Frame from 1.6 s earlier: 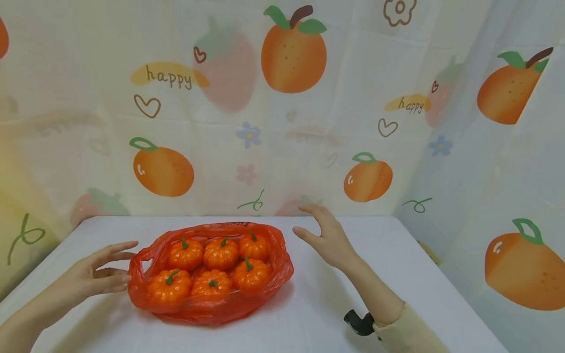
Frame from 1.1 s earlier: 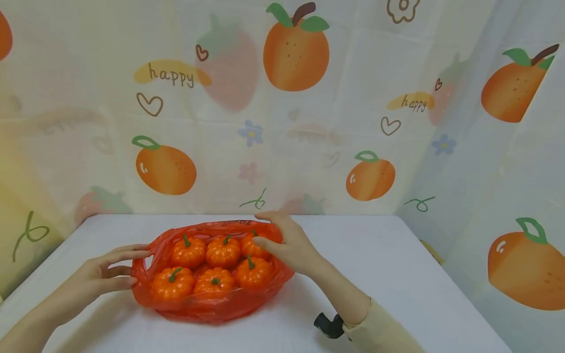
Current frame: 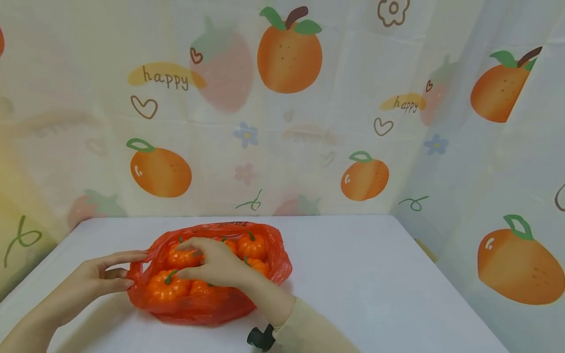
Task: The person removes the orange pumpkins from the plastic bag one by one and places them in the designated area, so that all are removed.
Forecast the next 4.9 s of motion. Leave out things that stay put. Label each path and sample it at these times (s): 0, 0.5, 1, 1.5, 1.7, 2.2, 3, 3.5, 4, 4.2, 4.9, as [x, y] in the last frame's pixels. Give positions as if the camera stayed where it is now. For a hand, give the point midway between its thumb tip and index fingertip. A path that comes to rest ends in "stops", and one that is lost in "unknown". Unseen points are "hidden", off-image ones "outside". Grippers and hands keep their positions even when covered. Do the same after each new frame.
small orange pumpkin: [168, 288] [168, 288] [168, 288] [168, 288] [168, 288] [168, 288] [167, 280] [187, 258] [221, 234] [233, 226] [280, 207]
right hand: [171, 262] [166, 267] [159, 273] [158, 281] [159, 285] [159, 285] [161, 275] [178, 256] [213, 231] [225, 223] [273, 202]

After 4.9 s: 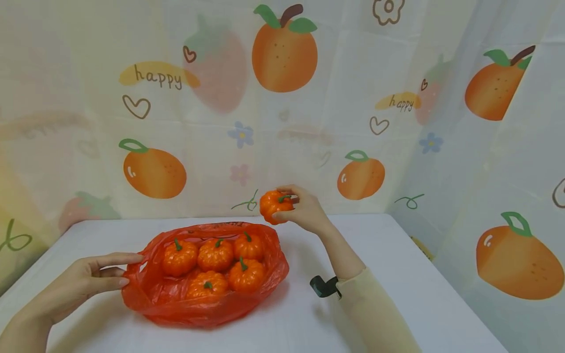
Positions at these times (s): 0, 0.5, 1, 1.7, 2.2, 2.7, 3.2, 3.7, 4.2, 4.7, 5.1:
small orange pumpkin: [276, 207] [294, 214] [307, 224] [316, 232] [315, 237] stops
right hand: [270, 202] [287, 207] [299, 217] [308, 224] [308, 229] [308, 230] [308, 230] [308, 230] [307, 228] [310, 218] [306, 210]

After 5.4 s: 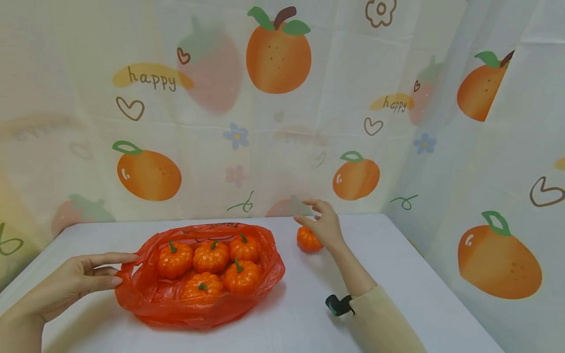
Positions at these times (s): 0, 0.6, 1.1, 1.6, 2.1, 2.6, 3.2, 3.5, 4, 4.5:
right hand: [294, 209] [273, 211] [252, 222] [229, 238] [209, 256] [194, 267] [189, 275] [189, 283] [188, 289] [186, 294]

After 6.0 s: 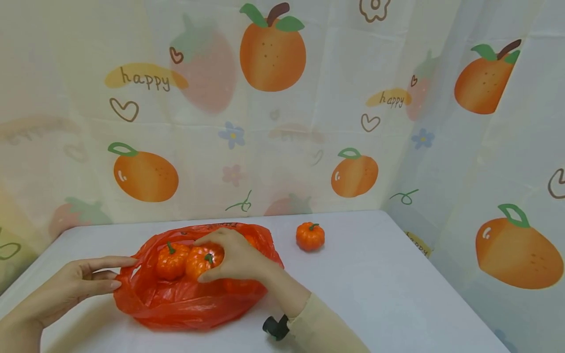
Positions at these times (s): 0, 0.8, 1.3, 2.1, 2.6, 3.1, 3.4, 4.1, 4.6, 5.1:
small orange pumpkin: [205, 262] [223, 237] [245, 219] [277, 209] [295, 210] [309, 210] [318, 211] [336, 215] [342, 221] [344, 227]
right hand: [190, 261] [211, 234] [233, 217] [265, 204] [284, 204] [299, 204] [308, 204] [328, 207] [334, 213] [336, 218]

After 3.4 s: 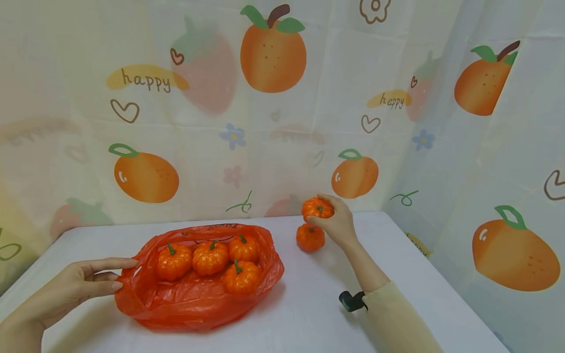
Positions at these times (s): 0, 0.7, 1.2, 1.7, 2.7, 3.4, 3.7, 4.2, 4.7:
small orange pumpkin: [318, 212] [336, 216] [342, 222] [343, 227] [342, 234] stops
right hand: [308, 205] [328, 207] [334, 214] [336, 219] [334, 226] stops

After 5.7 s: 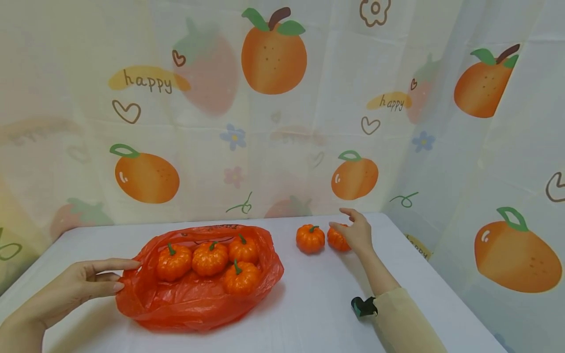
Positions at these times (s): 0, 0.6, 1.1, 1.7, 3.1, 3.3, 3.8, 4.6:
right hand: [330, 215] [319, 210] [290, 211] [253, 230] [232, 271] [233, 272] [234, 276] [232, 272]

